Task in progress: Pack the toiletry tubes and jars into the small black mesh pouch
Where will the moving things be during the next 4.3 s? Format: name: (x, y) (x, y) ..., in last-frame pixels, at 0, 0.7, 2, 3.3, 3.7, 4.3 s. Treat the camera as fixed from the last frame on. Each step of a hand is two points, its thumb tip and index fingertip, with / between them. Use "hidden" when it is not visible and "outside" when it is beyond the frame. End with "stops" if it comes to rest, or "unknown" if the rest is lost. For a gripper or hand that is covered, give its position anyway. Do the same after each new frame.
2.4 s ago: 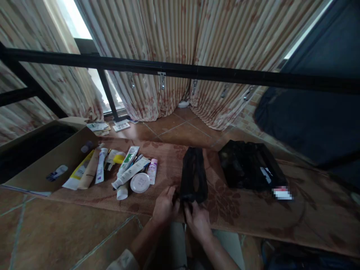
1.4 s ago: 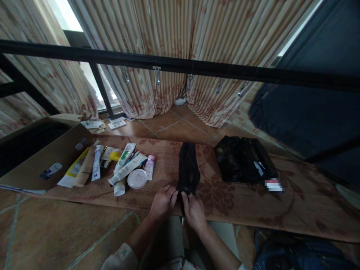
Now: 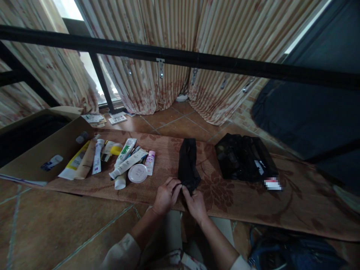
right hand: (183, 188)/(183, 199) (184, 188)/(184, 201) (183, 189)/(180, 191) stops

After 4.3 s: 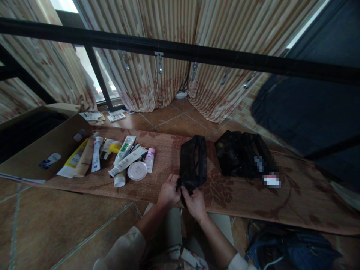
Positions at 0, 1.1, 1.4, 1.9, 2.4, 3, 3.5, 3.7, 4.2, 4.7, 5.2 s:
small black mesh pouch: (193, 163) (193, 163) (193, 163) (196, 163) (199, 162) (194, 164) (187, 159) (188, 159) (186, 160) (179, 164) (181, 165)
left hand: (177, 188)/(182, 181) (178, 187)/(181, 181) (178, 188)/(181, 181) (184, 190)/(183, 174) (178, 179)/(178, 182) (181, 176)/(179, 179) (172, 173)/(173, 171) (174, 173)/(174, 172) (175, 176)/(175, 176) (171, 179)/(171, 183) (173, 178)/(176, 178)
right hand: (182, 187)/(180, 190) (183, 188)/(180, 188) (182, 187)/(180, 188) (181, 190)/(181, 194) (183, 194)/(183, 179) (193, 190)/(191, 178) (186, 189)/(184, 178) (188, 190)/(186, 178) (209, 192)/(205, 185) (203, 192)/(198, 188) (201, 194)/(198, 188)

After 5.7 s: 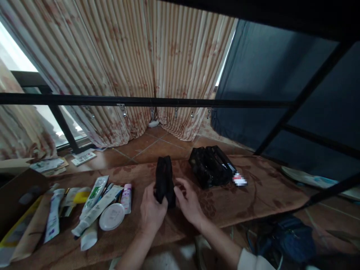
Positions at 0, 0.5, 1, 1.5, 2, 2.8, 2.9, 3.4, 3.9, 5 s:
small black mesh pouch: (165, 181) (168, 173) (169, 173) (170, 170) (167, 173) (159, 173) (159, 173) (167, 168) (166, 166) (163, 169)
left hand: (164, 197)/(157, 185) (165, 188)/(168, 180) (158, 183)/(160, 180) (167, 183)/(165, 172) (156, 178)/(153, 171) (155, 179)/(156, 179) (155, 178)/(156, 180) (168, 186)/(165, 181) (159, 183)/(159, 182) (159, 183)/(156, 177)
right hand: (178, 190)/(176, 182) (177, 182)/(175, 168) (183, 180)/(176, 175) (173, 180)/(176, 172) (169, 182)/(171, 173) (162, 195)/(159, 185) (163, 194)/(159, 185) (174, 182)/(171, 178) (167, 185)/(177, 172) (165, 188)/(163, 182)

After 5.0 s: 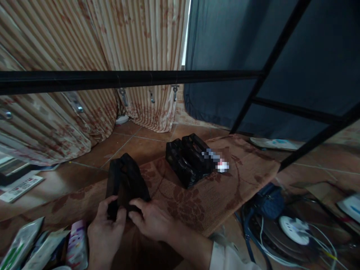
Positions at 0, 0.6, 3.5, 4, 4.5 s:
small black mesh pouch: (126, 184) (127, 185) (135, 184) stops
right hand: (131, 214)/(129, 204) (131, 213)/(137, 219) (139, 211)/(145, 216) stops

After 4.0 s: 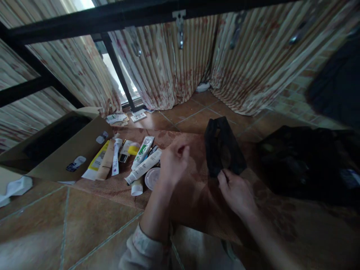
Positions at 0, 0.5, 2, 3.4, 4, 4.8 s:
small pink and white tube: hidden hidden (193, 160) (192, 156) (190, 151) (192, 151)
left hand: (191, 149)/(195, 150) (175, 160)/(175, 156) (190, 145)/(194, 140) (196, 151)/(195, 153) (202, 150)/(197, 147) (206, 155)/(200, 145)

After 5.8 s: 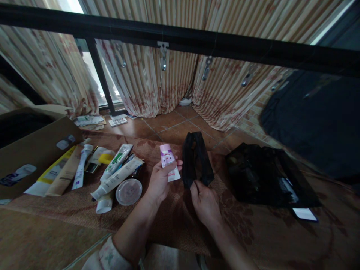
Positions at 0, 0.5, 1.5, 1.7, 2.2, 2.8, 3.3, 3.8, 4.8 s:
small pink and white tube: (169, 162) (170, 162) (172, 159) (172, 159) (172, 159) (172, 159) (172, 159) (171, 162) (168, 173)
left hand: (179, 163)/(177, 158) (168, 155)/(176, 157) (175, 163)/(171, 153) (175, 162)/(170, 152) (175, 161)/(170, 153) (174, 160)/(170, 153) (174, 164)/(170, 152) (173, 158)/(170, 156) (173, 160)/(169, 157)

